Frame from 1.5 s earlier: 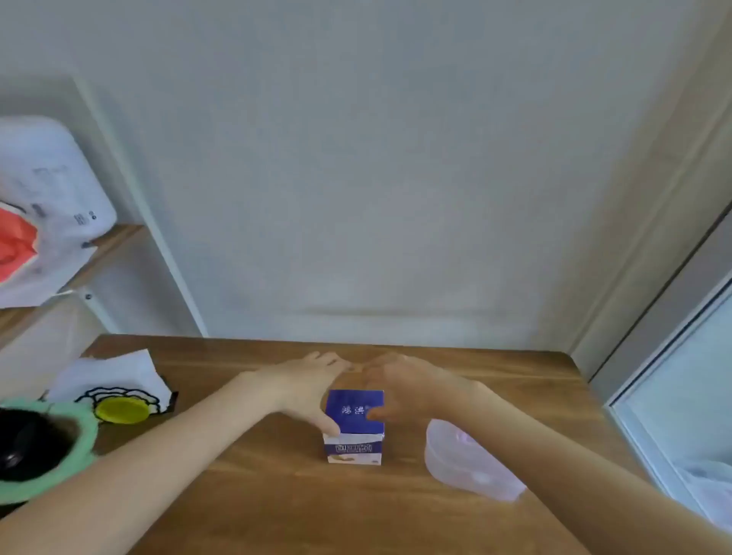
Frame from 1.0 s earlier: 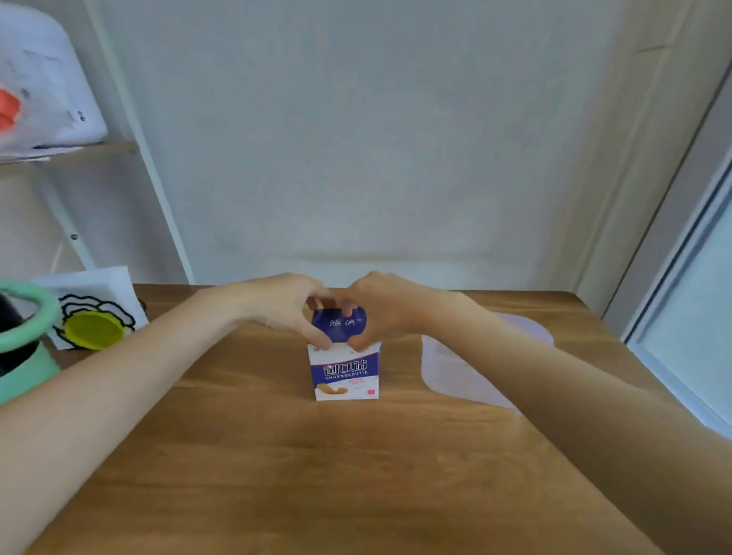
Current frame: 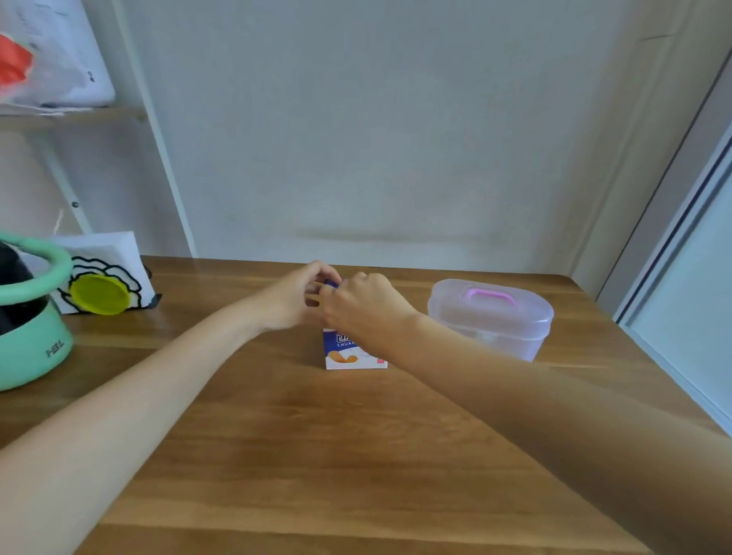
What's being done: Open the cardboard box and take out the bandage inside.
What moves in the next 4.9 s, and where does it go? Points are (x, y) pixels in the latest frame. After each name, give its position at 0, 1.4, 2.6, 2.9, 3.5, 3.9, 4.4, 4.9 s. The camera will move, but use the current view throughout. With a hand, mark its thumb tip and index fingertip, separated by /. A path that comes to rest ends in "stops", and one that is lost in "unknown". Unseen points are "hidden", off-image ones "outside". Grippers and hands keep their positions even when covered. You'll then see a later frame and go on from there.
blue and white cardboard bandage box: (352, 341) (359, 330) (355, 327) (355, 332) (342, 311) (328, 302) (316, 284) (332, 278)
pile of blue and white wrapped bandages: hidden hidden (353, 294) (352, 300) (355, 263) (389, 236) (369, 358) (383, 380)
left hand: (341, 321)/(343, 288) (353, 313)/(353, 282) (330, 296)/(343, 266) (347, 321)/(351, 284) (342, 296)/(329, 259) (331, 293)/(316, 258) (319, 277)/(299, 237) (332, 283)/(320, 237)
right hand: (359, 300)/(338, 294) (352, 312)/(355, 290) (363, 299)/(351, 281) (358, 316)/(339, 306) (351, 251)/(354, 255) (400, 215)/(416, 226) (365, 333)/(372, 333) (342, 245)/(337, 240)

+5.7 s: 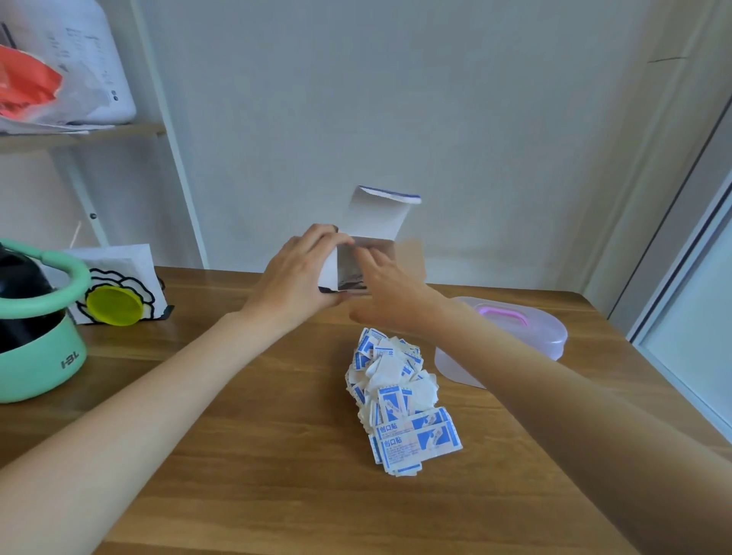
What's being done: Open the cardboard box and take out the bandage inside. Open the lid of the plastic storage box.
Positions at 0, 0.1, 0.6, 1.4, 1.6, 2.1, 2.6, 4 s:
blue and white cardboard bandage box: (366, 249) (387, 258) (351, 278) (313, 302) stops
translucent pink lidded storage box: (501, 340) (501, 340) (501, 340) (501, 340) (501, 340) (513, 348) (494, 338) (491, 346)
left hand: (350, 296)/(351, 241) (352, 305)/(365, 249) (324, 320)/(335, 266) (308, 294)/(294, 256) (314, 281)/(286, 235) (439, 339)/(447, 289) (452, 343)/(441, 301) (431, 342)/(433, 297)
right hand: (350, 310)/(351, 258) (356, 324)/(348, 278) (369, 301)/(359, 301) (370, 317)/(371, 306) (402, 306)/(393, 289) (480, 347)/(473, 288) (465, 345)/(447, 284) (437, 323)/(433, 323)

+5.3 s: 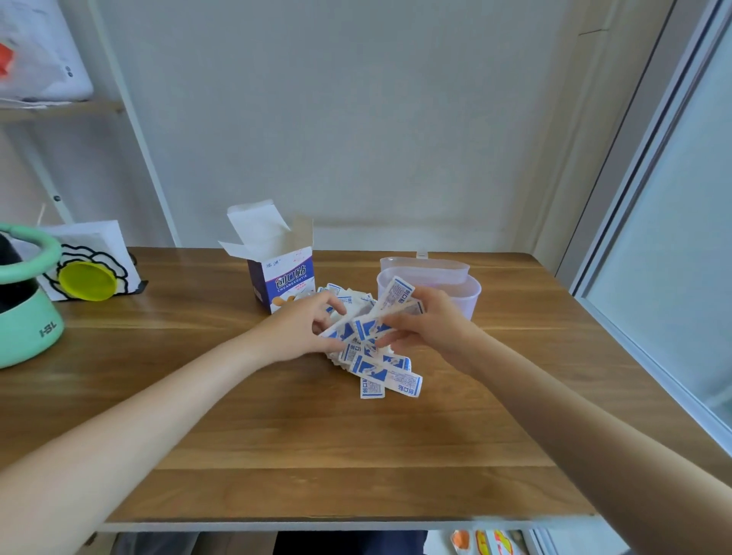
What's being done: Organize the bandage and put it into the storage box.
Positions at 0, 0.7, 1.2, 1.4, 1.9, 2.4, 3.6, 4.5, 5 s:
small stack of wrapped bandages: (391, 302) (376, 328) (430, 328) (400, 341) (377, 355) (382, 328) (448, 356) (433, 266) (427, 317)
left hand: (351, 344)/(350, 316) (372, 332)/(372, 335) (385, 373)/(405, 327) (386, 361)/(392, 322) (355, 349)/(368, 330) (358, 318)/(379, 304) (425, 365)/(431, 352) (402, 253)/(411, 249) (424, 318)/(418, 299)
right hand: (382, 321)/(378, 306) (384, 330)/(371, 316) (458, 327)/(445, 321) (405, 330)/(401, 327) (396, 357)/(387, 332) (383, 333)/(384, 335) (457, 350)/(456, 349) (440, 254)/(428, 256) (421, 304)/(428, 306)

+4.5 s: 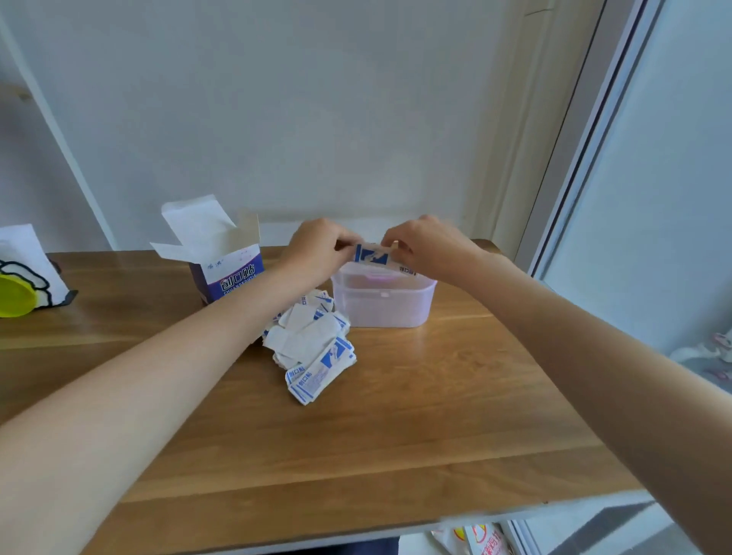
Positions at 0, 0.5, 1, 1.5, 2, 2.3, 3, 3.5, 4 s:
small stack of wrapped bandages: (383, 259) (382, 311) (386, 297) (388, 291) stops
small stack of wrapped bandages: hidden hidden hidden hidden hidden (334, 339) (364, 276) (366, 264) (369, 311)
left hand: (353, 246)/(363, 242) (380, 313)/(376, 293) (366, 301)/(369, 292) (374, 296)/(377, 276) (328, 333)/(323, 319) (328, 367)/(329, 331) (329, 299)/(325, 294) (333, 288)/(326, 291) (350, 361)/(363, 328)
right hand: (393, 246)/(382, 248) (379, 298)/(387, 299) (380, 273)/(394, 283) (386, 263)/(400, 272) (325, 346)/(356, 331) (337, 341)/(348, 335) (360, 272)/(354, 275) (359, 268)/(365, 255) (392, 303)/(368, 282)

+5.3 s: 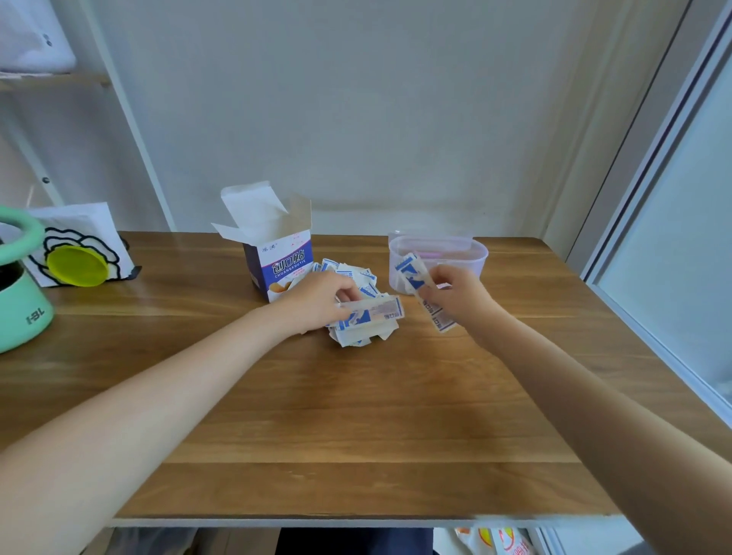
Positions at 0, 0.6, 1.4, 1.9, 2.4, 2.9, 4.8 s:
small stack of wrapped bandages: (426, 292) (409, 308) (430, 315) (443, 321) (440, 322) (439, 311) (432, 269)
left hand: (353, 305)/(363, 300) (391, 297)/(398, 291) (431, 325)/(417, 314) (434, 315)/(433, 312) (427, 314)/(420, 313) (412, 302)/(419, 299) (427, 260)/(416, 257)
right hand: (420, 286)/(413, 283) (416, 300)/(407, 290) (441, 317)/(439, 306) (462, 332)/(452, 316) (440, 299)/(444, 313) (466, 309)/(443, 296) (442, 254)/(442, 255)

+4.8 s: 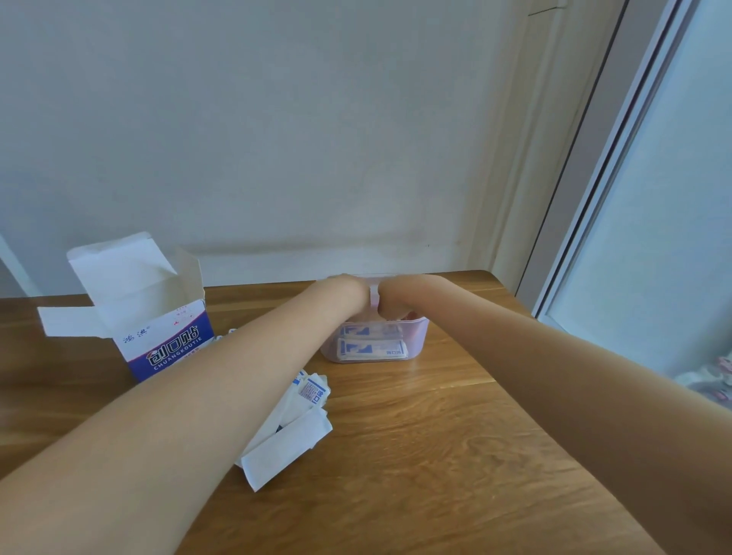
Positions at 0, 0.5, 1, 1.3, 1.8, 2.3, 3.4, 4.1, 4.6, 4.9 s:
small stack of wrapped bandages: hidden hidden (281, 408) (289, 409) (345, 358) (360, 373) (349, 376) (404, 399) (365, 409) (378, 417)
left hand: (365, 319)/(352, 313) (300, 320)/(300, 325) (256, 412)/(248, 406) (278, 397)/(260, 411) (287, 413)/(297, 394) (266, 347)/(270, 352) (326, 365)/(334, 373) (339, 420)/(348, 387) (357, 403)/(344, 401) (354, 425)/(351, 417)
right hand: (381, 310)/(382, 308) (331, 301)/(317, 317) (318, 434)/(306, 421) (266, 386)/(275, 408) (345, 357)/(346, 352) (361, 374)/(352, 381) (344, 378)/(348, 377) (406, 404)/(401, 391) (379, 413)/(359, 383) (402, 425)/(401, 402)

